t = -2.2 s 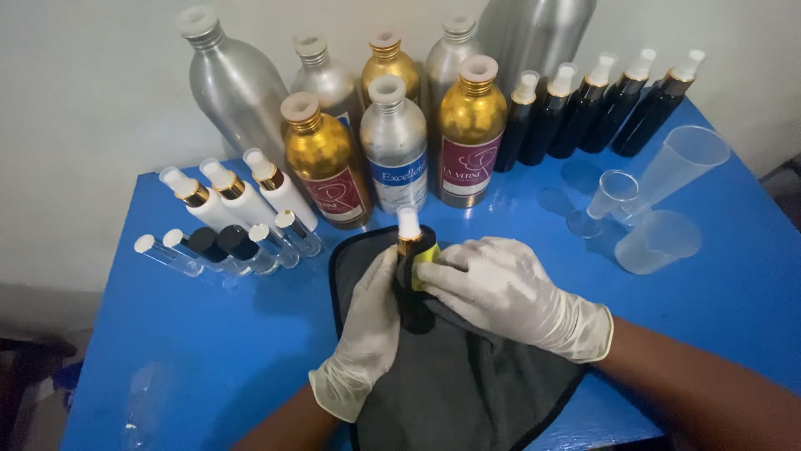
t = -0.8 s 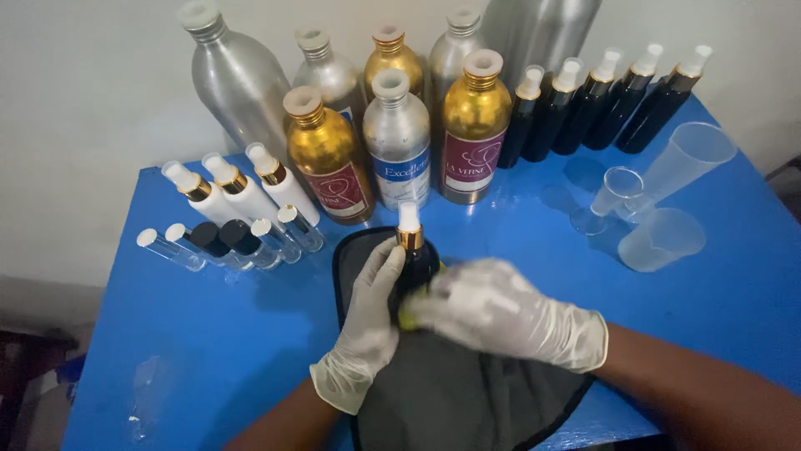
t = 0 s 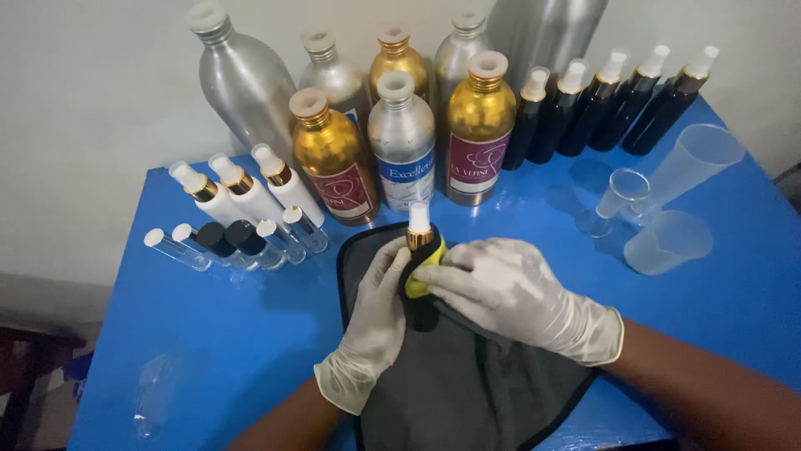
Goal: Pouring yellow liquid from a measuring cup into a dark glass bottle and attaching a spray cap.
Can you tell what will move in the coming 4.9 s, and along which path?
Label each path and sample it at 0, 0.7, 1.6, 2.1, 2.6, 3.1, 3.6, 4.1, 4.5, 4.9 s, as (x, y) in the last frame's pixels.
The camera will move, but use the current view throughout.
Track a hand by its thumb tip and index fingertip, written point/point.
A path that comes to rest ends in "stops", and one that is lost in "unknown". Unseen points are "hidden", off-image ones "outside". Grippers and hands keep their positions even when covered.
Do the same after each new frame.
right hand: (440, 296)/(423, 271) (439, 291)/(431, 274) (434, 321)/(422, 309) (441, 332)/(420, 321) (441, 292)/(427, 273) (442, 344)/(420, 327) (439, 304)/(422, 289) (441, 305)/(433, 285) (435, 325)/(424, 315) (436, 346)/(419, 329)

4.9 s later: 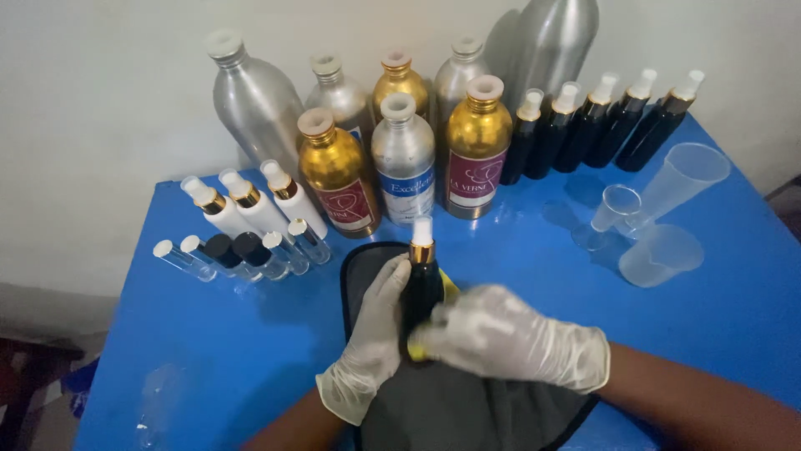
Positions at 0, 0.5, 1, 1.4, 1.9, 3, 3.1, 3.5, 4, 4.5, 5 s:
right hand: (435, 357)/(419, 340) (436, 312)/(419, 300) (442, 323)/(428, 297) (438, 339)/(429, 328) (439, 356)/(421, 343) (439, 346)/(420, 334) (437, 349)/(419, 336) (437, 357)/(417, 346) (438, 321)/(421, 313) (443, 299)/(433, 277) (440, 323)/(429, 311)

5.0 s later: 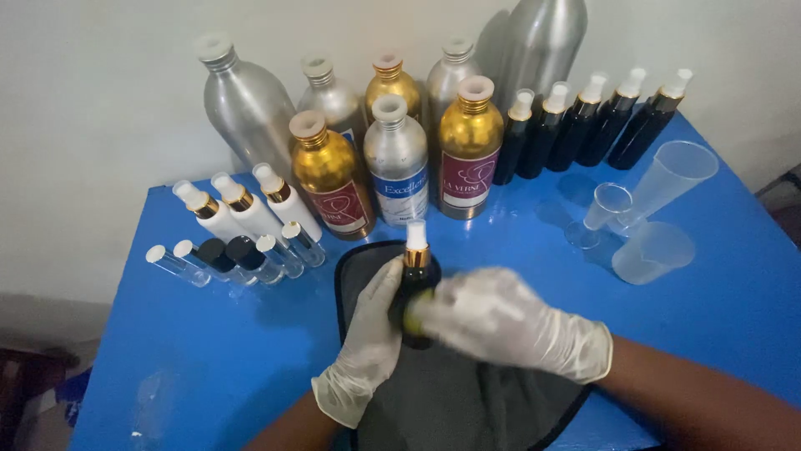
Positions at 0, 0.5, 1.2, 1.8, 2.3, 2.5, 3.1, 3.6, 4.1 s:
right hand: (433, 323)/(422, 310) (430, 363)/(414, 351) (429, 342)/(411, 327) (433, 300)/(427, 277) (431, 336)/(416, 320) (431, 313)/(419, 301) (434, 342)/(412, 330) (434, 361)/(414, 347) (425, 312)/(415, 289)

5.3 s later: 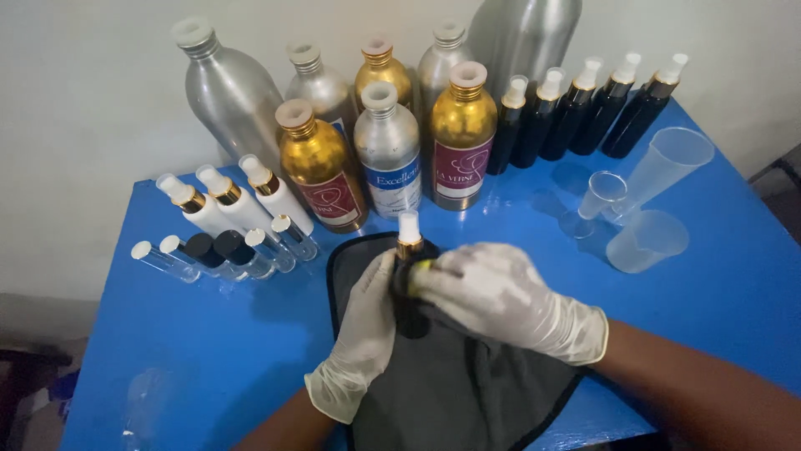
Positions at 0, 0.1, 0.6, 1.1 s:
right hand: (425, 299)/(416, 278) (428, 303)/(417, 283) (429, 353)/(410, 339) (424, 348)/(402, 329)

